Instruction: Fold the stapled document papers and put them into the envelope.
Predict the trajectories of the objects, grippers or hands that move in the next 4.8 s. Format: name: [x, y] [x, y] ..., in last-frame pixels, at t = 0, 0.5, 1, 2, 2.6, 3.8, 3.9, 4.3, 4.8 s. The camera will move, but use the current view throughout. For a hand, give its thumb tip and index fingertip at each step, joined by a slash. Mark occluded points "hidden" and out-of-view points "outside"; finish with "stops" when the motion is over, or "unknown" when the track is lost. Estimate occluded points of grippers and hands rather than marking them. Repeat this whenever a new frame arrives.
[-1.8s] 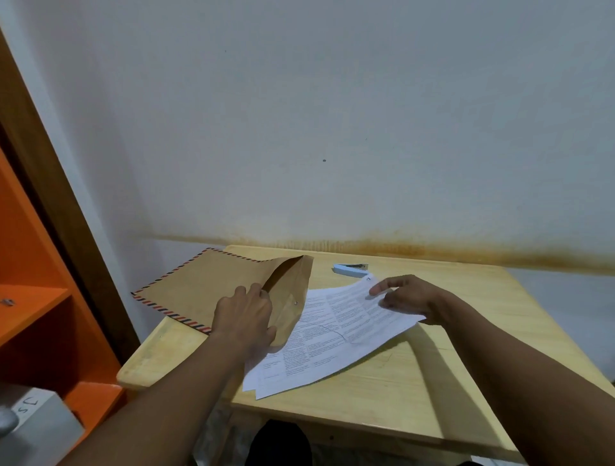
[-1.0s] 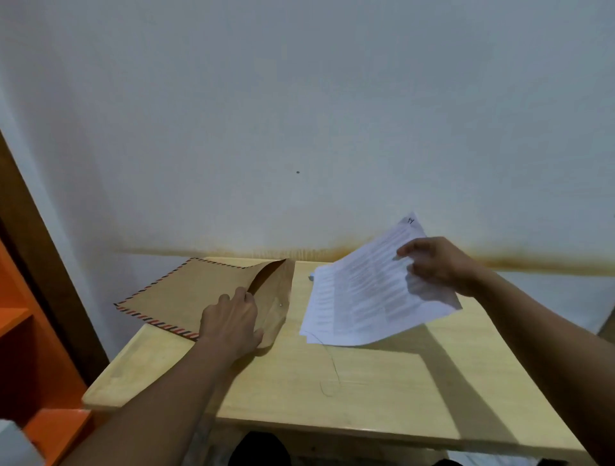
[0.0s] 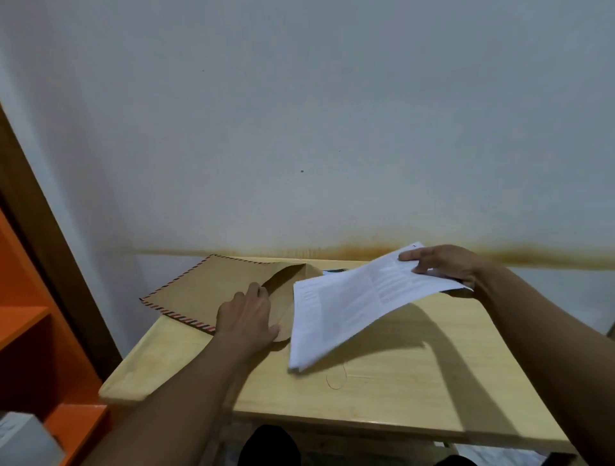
stapled white printed papers: [360, 298] [357, 272] [354, 304] [309, 311] [310, 319] [292, 293] [291, 297] [302, 301] [311, 310]
brown envelope with striped border: [226, 292] [228, 295] [217, 297] [219, 299] [223, 302] [205, 307] [197, 314] [201, 316] [226, 304]
left hand: [279, 324]/[261, 293] [299, 335]/[280, 298] [300, 335]/[277, 302] [305, 341]/[284, 304] [277, 329]/[281, 320] [294, 327]/[265, 308] [295, 330]/[268, 312] [287, 310]/[287, 311] [283, 323]/[289, 318]
right hand: [418, 270]/[400, 259] [413, 266]/[404, 254] [398, 293]/[387, 280] [338, 300]/[332, 295] [326, 318]/[333, 313] [306, 288]/[304, 287] [301, 288]/[299, 288] [309, 293]/[303, 288] [324, 305]/[317, 296]

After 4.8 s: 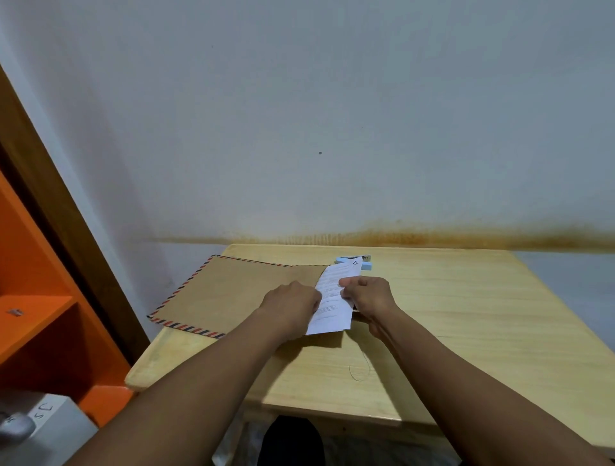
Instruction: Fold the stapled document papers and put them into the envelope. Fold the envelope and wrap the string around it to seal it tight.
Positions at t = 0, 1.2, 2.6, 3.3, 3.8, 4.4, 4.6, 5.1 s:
stapled white printed papers: [332, 300] [301, 277] hidden hidden hidden hidden hidden hidden
brown envelope with striped border: [245, 294] [230, 284] [242, 308] [247, 309] [242, 307] [251, 310] [276, 312] [289, 307]
left hand: [303, 314]/[310, 308] [314, 300]/[282, 291] [304, 284]/[297, 301] [315, 297]/[307, 318] [301, 333]/[309, 325] [285, 360]/[257, 319] [282, 373]/[271, 321] [308, 364]/[284, 318]
right hand: [346, 294]/[339, 286] [312, 282]/[308, 280] [326, 311]/[336, 318] [329, 293]/[333, 309] [343, 297]/[341, 305] [286, 316]/[285, 322] [295, 333]/[291, 336] [293, 338]/[298, 335]

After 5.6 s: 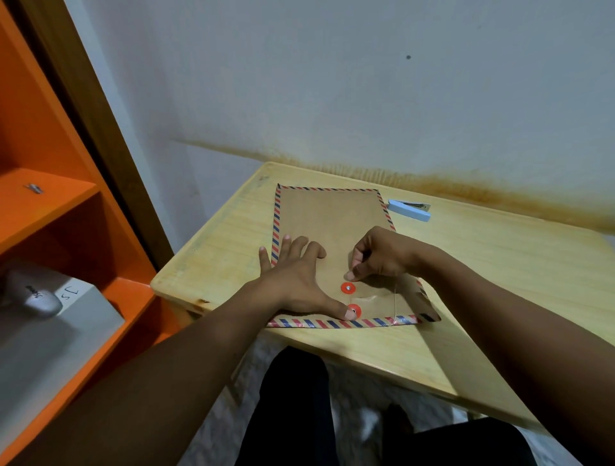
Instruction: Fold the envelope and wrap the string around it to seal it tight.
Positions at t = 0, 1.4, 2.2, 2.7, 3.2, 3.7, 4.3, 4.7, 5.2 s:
left hand: [354, 312]/[325, 257] [328, 310]/[313, 247] [364, 306]/[314, 246] [345, 302]/[312, 248] [329, 314]/[314, 249] [330, 315]/[314, 249] [342, 306]/[314, 246] [331, 311]/[315, 246] [330, 315]/[315, 246]
right hand: [346, 275]/[351, 276] [337, 283]/[332, 286] [364, 277]/[369, 281] [375, 322]/[358, 313] [342, 285]/[335, 290] [356, 270]/[359, 270] [382, 308]/[374, 300] [356, 312]/[351, 314] [337, 276]/[343, 274]

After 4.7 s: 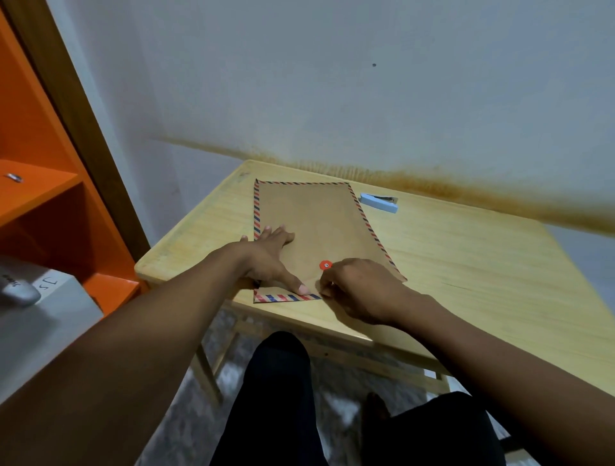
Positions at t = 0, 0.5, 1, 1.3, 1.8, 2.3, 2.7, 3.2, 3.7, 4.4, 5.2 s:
brown envelope with striped border: [313, 233] [285, 218] [306, 220] [310, 222] [294, 217] [321, 247] [342, 250] [433, 87] [515, 40] outside [545, 211]
left hand: [307, 290]/[293, 234] [306, 293]/[293, 234] [334, 285]/[294, 233] [334, 285]/[295, 234] [334, 285]/[295, 234] [334, 290]/[307, 235] [302, 271]/[300, 261] [319, 121]/[296, 128] outside [451, 192]/[453, 182] [432, 241]/[427, 236]
right hand: [330, 288]/[325, 291] [313, 259]/[318, 257] [339, 258]/[343, 262] [334, 265]/[333, 265] [326, 250]/[322, 252] [373, 294]/[364, 268] [393, 259]/[380, 253] [448, 140]/[439, 136] [507, 91]/[510, 74] [563, 191]/[589, 160] [496, 248]/[504, 240]

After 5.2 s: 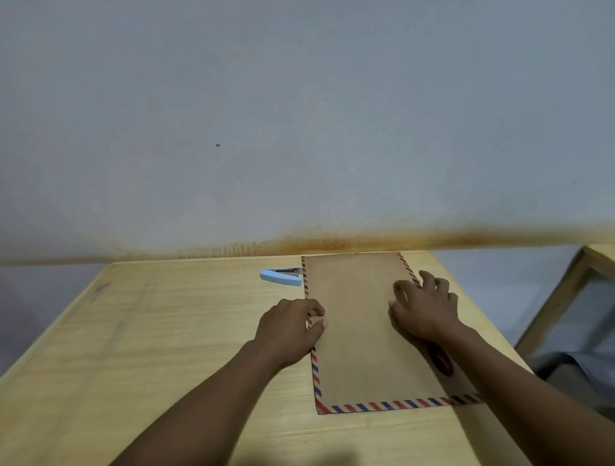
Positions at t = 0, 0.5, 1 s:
brown envelope with striped border: [373, 327] [342, 321] [342, 321]
light blue stapler: [282, 277] [286, 277] [241, 296]
left hand: [326, 315]/[323, 308] [285, 283]/[279, 257] [245, 294]/[228, 281]
right hand: [392, 300]/[398, 286] [355, 305]/[361, 287] [327, 306]/[337, 289]

